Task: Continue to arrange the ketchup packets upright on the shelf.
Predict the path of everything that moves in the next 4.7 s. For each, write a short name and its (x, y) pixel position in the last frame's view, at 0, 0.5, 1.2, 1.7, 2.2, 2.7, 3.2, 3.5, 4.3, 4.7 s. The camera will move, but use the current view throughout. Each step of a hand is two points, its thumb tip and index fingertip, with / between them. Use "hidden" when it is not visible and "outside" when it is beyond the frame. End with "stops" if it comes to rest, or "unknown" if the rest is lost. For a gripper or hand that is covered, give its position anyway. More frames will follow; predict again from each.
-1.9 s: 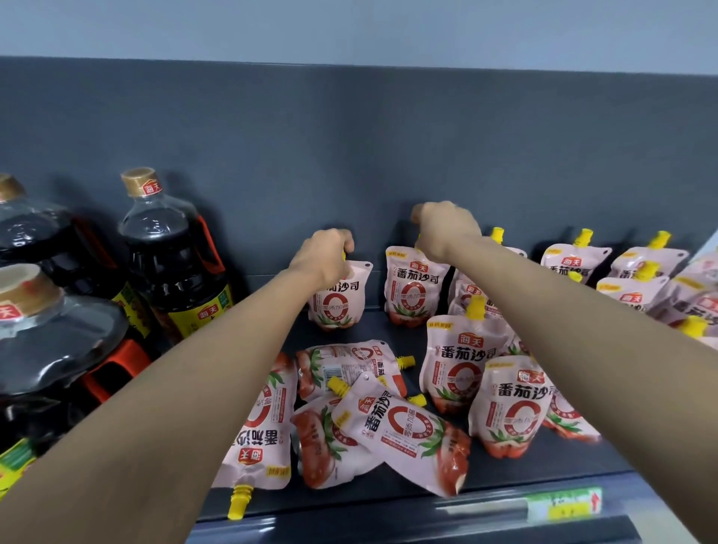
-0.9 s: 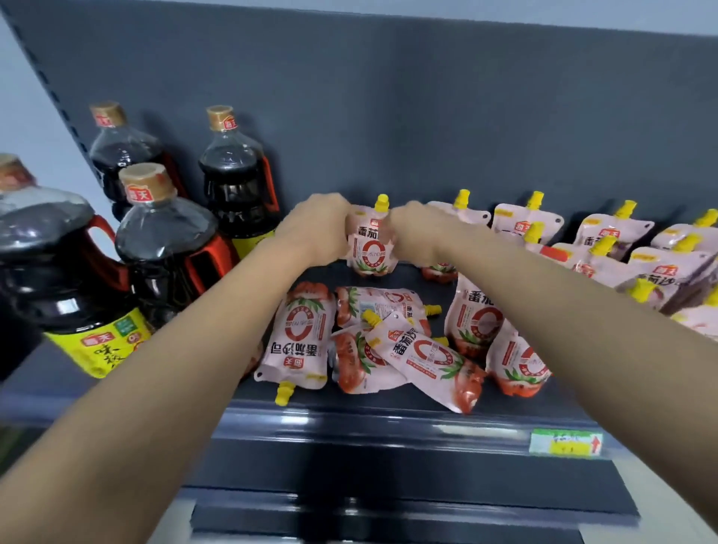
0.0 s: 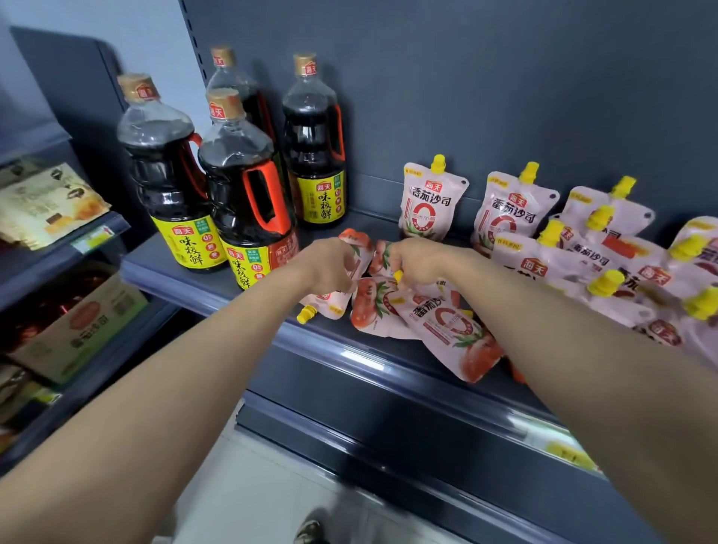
pink ketchup pouch: (449, 325) (443, 287) (471, 213) (472, 205) (478, 202) (491, 229) (493, 230) (496, 215) stops
pink ketchup pouch: (379, 308) (379, 308) (407, 317) (396, 299) (396, 271) (409, 283) (412, 289) stops
left hand: (355, 282)/(353, 265) (362, 263)/(373, 255) (429, 304)/(424, 297) (423, 285)/(430, 270) (394, 243)/(401, 236) (402, 256)/(410, 250) (400, 266)/(413, 258) (393, 264)/(412, 256) (341, 307)/(321, 278) (346, 308)/(328, 288)
right hand: (406, 288)/(395, 269) (440, 218)/(435, 220) (509, 148)/(501, 145) (513, 150)/(500, 148) (510, 151)/(495, 149) (520, 180)/(516, 192) (514, 169)/(507, 174) (467, 168)/(456, 173) (430, 246)/(437, 252) (433, 268)/(440, 273)

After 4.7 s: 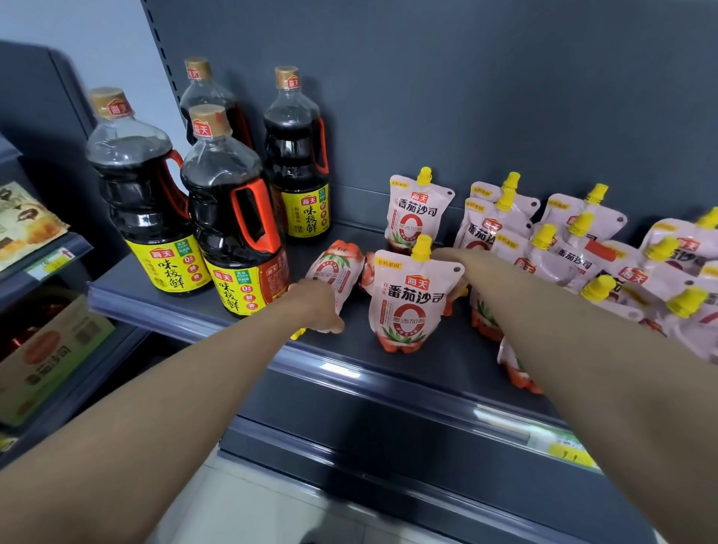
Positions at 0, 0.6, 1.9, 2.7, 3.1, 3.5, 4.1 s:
pink ketchup pouch: (372, 275) (372, 275) (399, 273) (389, 264) (391, 240) (417, 229) (418, 231)
pink ketchup pouch: (333, 280) (339, 269) (337, 237) (337, 236) (338, 238) (338, 253) (344, 254)
left hand: (342, 324)/(321, 304) (330, 311)/(322, 310) (347, 206)/(350, 197) (323, 211)/(324, 203) (335, 215)/(326, 209) (342, 210)/(338, 186) (352, 216)/(345, 219)
right hand: (424, 278)/(430, 282) (430, 275)/(432, 269) (432, 279)/(433, 270) (402, 219)/(421, 211) (410, 203)/(404, 195) (448, 196)/(440, 199) (451, 202)/(441, 203)

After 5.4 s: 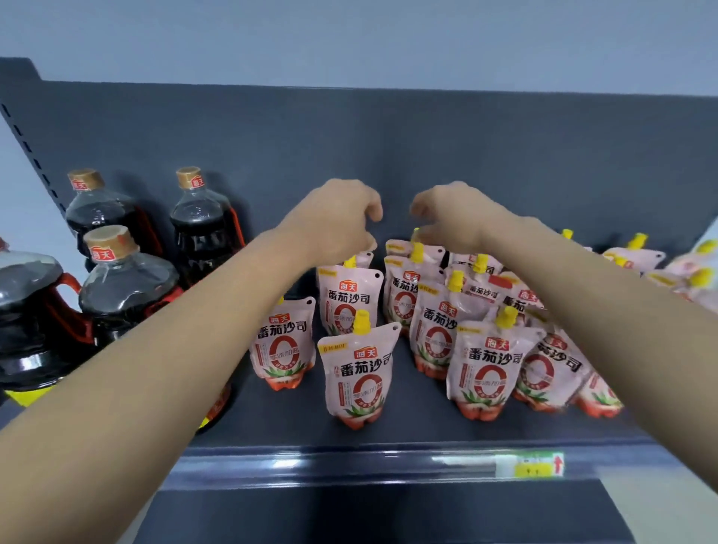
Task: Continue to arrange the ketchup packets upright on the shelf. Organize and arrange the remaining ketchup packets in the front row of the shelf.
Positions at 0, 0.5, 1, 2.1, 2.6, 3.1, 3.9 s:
pink ketchup pouch: (693, 267) (693, 267) (693, 267) (693, 267) (705, 282) (687, 274) (679, 274)
pink ketchup pouch: (633, 261) (633, 261) (633, 261) (633, 261) (633, 279) (606, 274) (599, 272)
left hand: (373, 236)/(379, 211) (474, 251)/(488, 238) (609, 245)/(615, 239) (642, 249)/(635, 232) (623, 257)/(615, 251) (598, 248)/(594, 244) (597, 247)/(592, 243)
right hand: (415, 231)/(412, 210) (543, 249)/(535, 230) (658, 238)/(640, 229) (713, 256)/(685, 230) (700, 263)/(686, 256) (687, 251)/(675, 248) (682, 247)/(662, 241)

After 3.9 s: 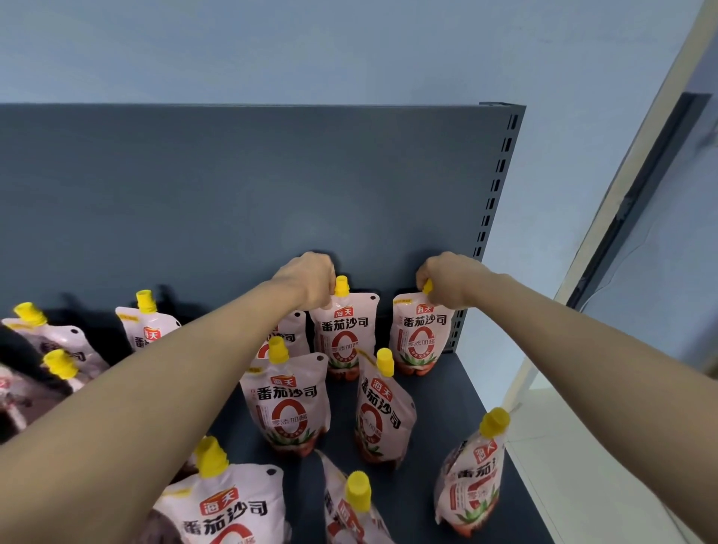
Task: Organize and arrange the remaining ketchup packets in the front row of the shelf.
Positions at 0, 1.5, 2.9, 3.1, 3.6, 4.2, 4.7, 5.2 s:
pink ketchup pouch: (285, 337) (285, 337) (226, 339) (217, 340) (206, 341) (215, 342) (210, 342) (207, 342)
pink ketchup pouch: (148, 326) (148, 326) (131, 340) (119, 342) (117, 341) (99, 340) (82, 342) (86, 341)
left hand: (327, 301)/(330, 295) (312, 296)/(317, 288) (99, 310)/(102, 310) (87, 311)/(91, 311) (85, 309)/(94, 312) (66, 311)/(82, 309) (53, 307)/(61, 311) (63, 314)/(80, 311)
right hand: (432, 294)/(419, 285) (408, 277)/(407, 268) (215, 305)/(215, 302) (204, 306)/(204, 304) (198, 312)/(197, 300) (213, 309)/(207, 298) (208, 311)/(206, 301) (206, 312)/(204, 300)

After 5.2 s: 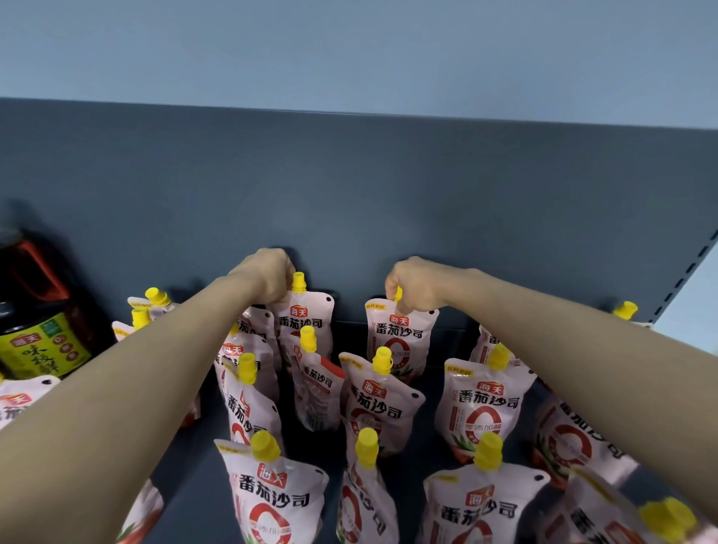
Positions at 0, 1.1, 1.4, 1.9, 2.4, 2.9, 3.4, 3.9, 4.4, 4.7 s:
pink ketchup pouch: (401, 338) (417, 348) stops
pink ketchup pouch: (485, 406) (485, 406) (512, 406) (529, 396) (526, 397) (524, 397) (531, 396) (536, 396) (605, 408) (605, 408)
pink ketchup pouch: (581, 440) (581, 440) (621, 431) (634, 401) (636, 407) (645, 411) (658, 416) (691, 426) outside outside
left hand: (275, 294)/(288, 293) (517, 350)/(521, 332) (517, 372)/(507, 359) (528, 352)/(520, 345) (519, 354)/(509, 341) (513, 360)/(502, 344) (514, 357)/(506, 343) (514, 362)/(506, 348) (580, 326)/(586, 324) (593, 378)/(624, 391)
right hand: (399, 309)/(389, 298) (577, 356)/(594, 351) (639, 396)/(654, 385) (648, 354)/(638, 347) (648, 368)/(627, 348) (648, 371)/(620, 351) (650, 371)/(620, 349) (669, 359)/(643, 338) (680, 349)/(643, 334) (698, 367)/(680, 369)

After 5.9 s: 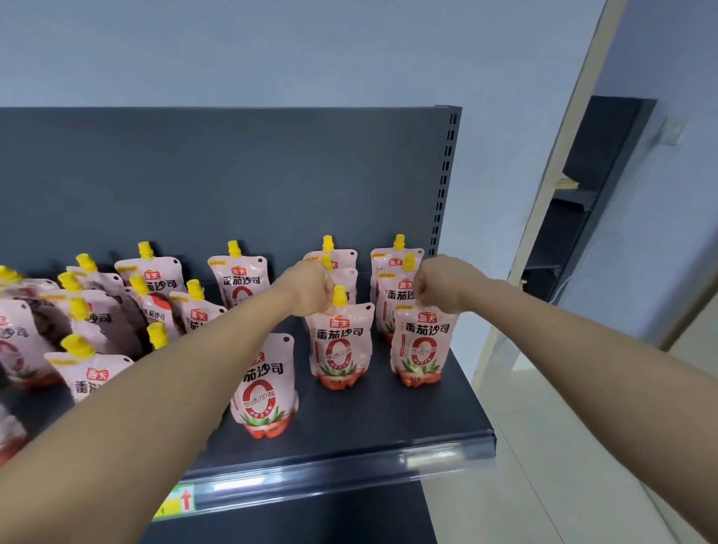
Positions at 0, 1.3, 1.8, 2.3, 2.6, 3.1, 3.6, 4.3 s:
pink ketchup pouch: (422, 344) (415, 334) (408, 329) stops
pink ketchup pouch: (264, 385) (264, 385) (264, 385) (262, 382) (263, 384) (316, 390) (430, 378) (432, 378)
pink ketchup pouch: (203, 398) (203, 398) (203, 398) (203, 398) (175, 395) (198, 400) (322, 391) (336, 394)
left hand: (330, 307)/(328, 307) (320, 310)/(323, 303) (273, 277)/(287, 268) (120, 341)/(157, 314) (141, 350)/(167, 325) (200, 353)/(203, 354) (323, 350)/(318, 345) (324, 359)/(333, 342)
right hand: (420, 295)/(421, 303) (418, 297)/(404, 287) (342, 283)/(330, 273) (237, 344)/(255, 329) (243, 349)/(237, 331) (301, 348)/(294, 342) (431, 334)/(418, 327) (433, 337)/(419, 325)

